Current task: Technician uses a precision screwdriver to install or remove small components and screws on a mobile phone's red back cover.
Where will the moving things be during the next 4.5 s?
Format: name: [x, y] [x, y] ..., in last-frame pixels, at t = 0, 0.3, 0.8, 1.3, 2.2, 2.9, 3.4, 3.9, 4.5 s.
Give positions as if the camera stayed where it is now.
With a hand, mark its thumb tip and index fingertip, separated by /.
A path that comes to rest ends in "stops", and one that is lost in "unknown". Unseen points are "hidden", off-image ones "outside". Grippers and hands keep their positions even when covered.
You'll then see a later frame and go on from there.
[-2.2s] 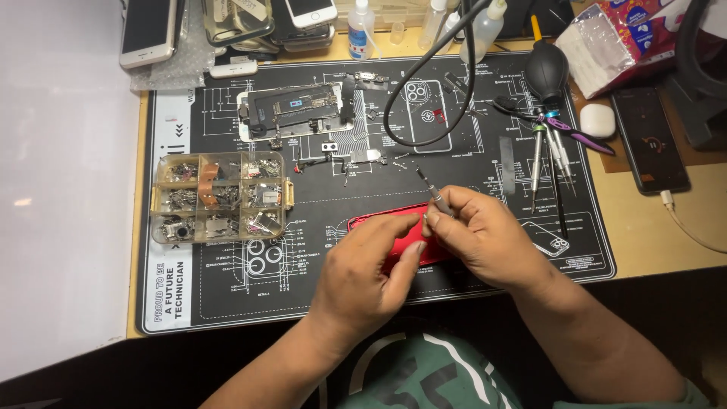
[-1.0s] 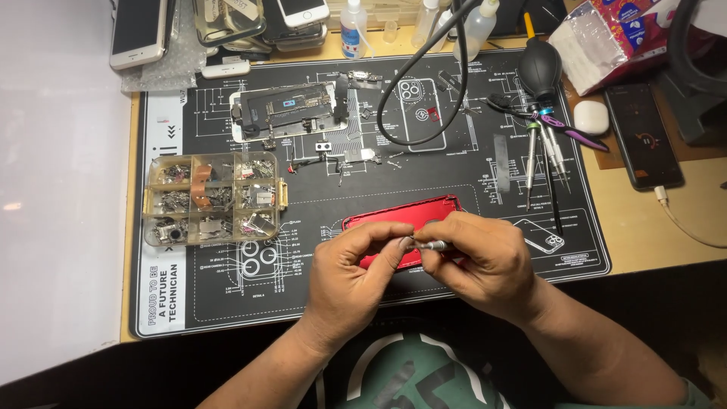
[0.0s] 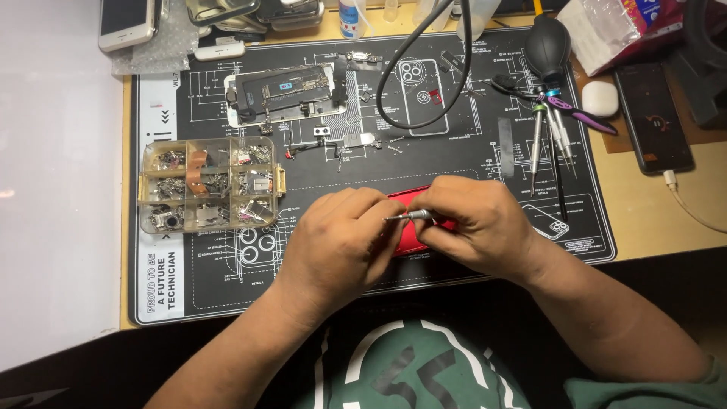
red phone back cover: [407, 225] [410, 224] [421, 223] [419, 223] [411, 223] [413, 224] [420, 215] stops
silver precision screwdriver with red cap: [424, 214] [464, 185] [490, 193] [489, 200] [434, 217] [437, 218] [533, 179] [492, 119] [470, 126]
left hand: [398, 219]/[400, 215] [376, 192]/[373, 195] [386, 205]/[383, 211] [384, 203]/[382, 200] [385, 202]/[384, 200] [388, 198]/[380, 199] [387, 197]/[374, 200] stops
right hand: [408, 220]/[410, 217] [443, 195]/[438, 186] [468, 200]/[468, 191] [467, 205]/[466, 194] [437, 221]/[430, 217] [440, 223]/[431, 216] [525, 181]/[522, 167] [465, 126]/[458, 128] [452, 130]/[443, 129]

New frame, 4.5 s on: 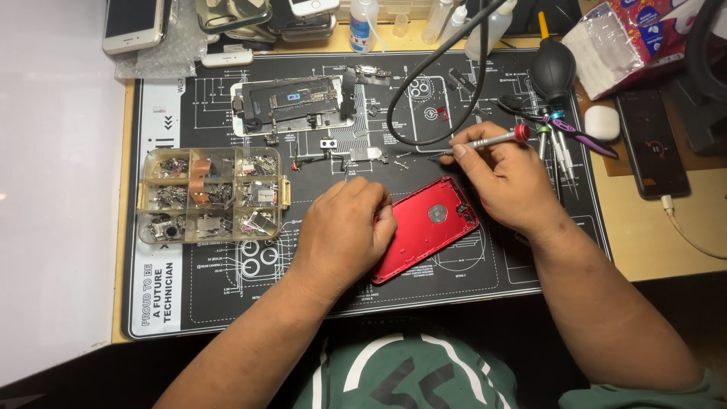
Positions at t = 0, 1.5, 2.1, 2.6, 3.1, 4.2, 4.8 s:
silver precision screwdriver with red cap: [477, 144] [477, 197] [474, 199] [496, 188] [458, 235] [434, 246] [433, 246]
left hand: [387, 208]/[380, 211] [400, 210]/[407, 209] [400, 212]/[405, 208] [383, 207]/[383, 199] [383, 208]/[378, 212] stops
right hand: [459, 148]/[450, 146] [447, 209]/[432, 202] [445, 213]/[432, 205] [473, 193]/[463, 183] [460, 260]/[451, 225] [433, 250]/[428, 240] [433, 250]/[431, 238]

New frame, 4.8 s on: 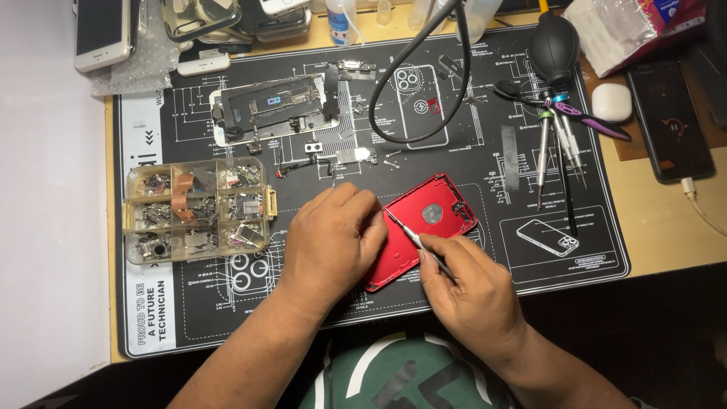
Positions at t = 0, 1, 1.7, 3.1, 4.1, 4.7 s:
silver precision screwdriver with red cap: [425, 249] [421, 252] [420, 250] [421, 248] [452, 188] [454, 231]
left hand: [375, 214]/[367, 220] [376, 213]/[366, 219] [376, 214]/[365, 220] [376, 213]/[366, 219] [383, 211]/[384, 208] [386, 214]/[392, 204]
right hand: [425, 253]/[422, 241] [409, 256]/[419, 240] [412, 251]/[423, 243] [410, 246]/[419, 238] [452, 191]/[450, 184] [456, 237]/[454, 229]

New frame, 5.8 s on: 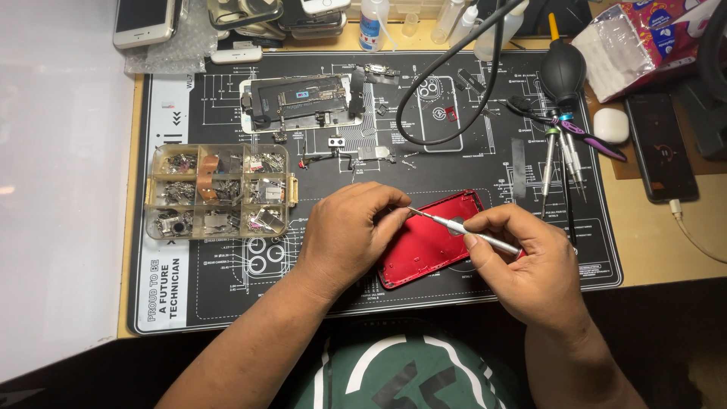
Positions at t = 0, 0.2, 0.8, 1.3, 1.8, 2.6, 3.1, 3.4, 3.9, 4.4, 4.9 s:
silver precision screwdriver with red cap: [471, 234] [472, 234] [471, 232] [471, 231] [466, 251] [441, 259] stops
left hand: [405, 209]/[406, 208] [406, 209]/[406, 208] [406, 211]/[407, 207] [406, 210]/[404, 203] [392, 222]/[385, 222] [391, 226]/[385, 229] stops
right hand: [469, 235]/[468, 230] [471, 235]/[470, 230] [470, 235]/[467, 229] [472, 234]/[469, 228] [465, 257]/[467, 246] [443, 265]/[446, 256] [435, 266]/[446, 262] [434, 265]/[444, 254] [440, 264]/[444, 260] [434, 264]/[442, 251] [437, 261]/[440, 251]

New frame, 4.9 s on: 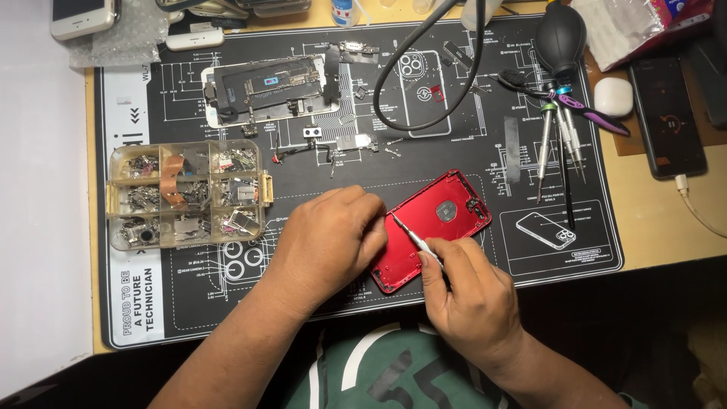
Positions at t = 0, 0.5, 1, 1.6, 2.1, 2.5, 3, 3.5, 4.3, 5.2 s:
red phone back cover: [427, 231] [428, 231] [428, 230] [420, 227] [417, 229] stops
silver precision screwdriver with red cap: [427, 251] [427, 250] [489, 230] [510, 206] [512, 183] [520, 178] [511, 193] [516, 193] [505, 195] [500, 193]
left hand: [379, 222]/[365, 225] [379, 223]/[367, 225] [391, 214]/[383, 211] [363, 210]/[372, 212] [384, 204]/[381, 201] [361, 190]/[366, 184] [389, 133]/[386, 144] [399, 123]/[397, 129] [337, 191]/[340, 203] [346, 193]/[358, 185]
right hand: [425, 255]/[428, 244] [424, 253]/[425, 244] [483, 231]/[494, 216] [505, 207]/[524, 191] [509, 188]/[513, 173] [524, 187]/[524, 177] [521, 200]/[518, 189] [525, 200]/[522, 191] [511, 204]/[511, 192] [507, 204]/[508, 192]

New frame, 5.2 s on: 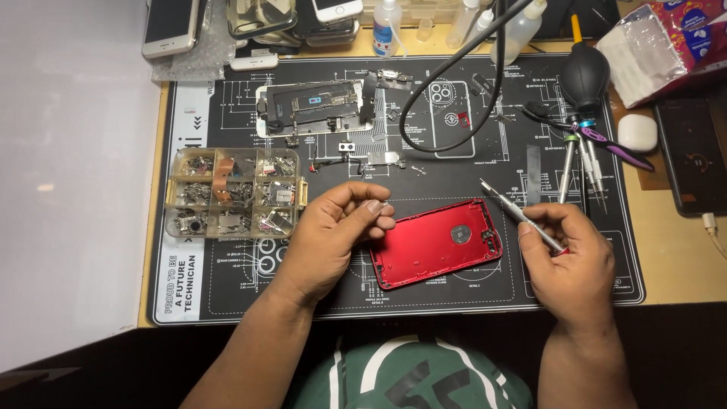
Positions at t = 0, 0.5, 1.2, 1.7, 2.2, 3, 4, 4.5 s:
red phone back cover: [435, 243] [435, 243] [435, 243] [435, 243] [421, 245] [430, 241] [452, 242] [452, 242]
silver precision screwdriver with red cap: [521, 216] [533, 216] [488, 257] [419, 239] [408, 246] [441, 256] [476, 201] [475, 203]
left hand: [377, 202]/[388, 197] [359, 193]/[371, 185] [397, 228]/[393, 219] [389, 237]/[387, 226] [377, 230]/[386, 219] [389, 223]/[380, 229] [407, 228]/[404, 230] [405, 228]/[403, 227]
right hand: [528, 226]/[529, 215] [536, 223]/[542, 209] [453, 256]/[455, 240] [409, 228]/[408, 226] [412, 226]/[420, 228] [440, 249]/[440, 239] [470, 204]/[465, 193] [473, 205]/[466, 196]

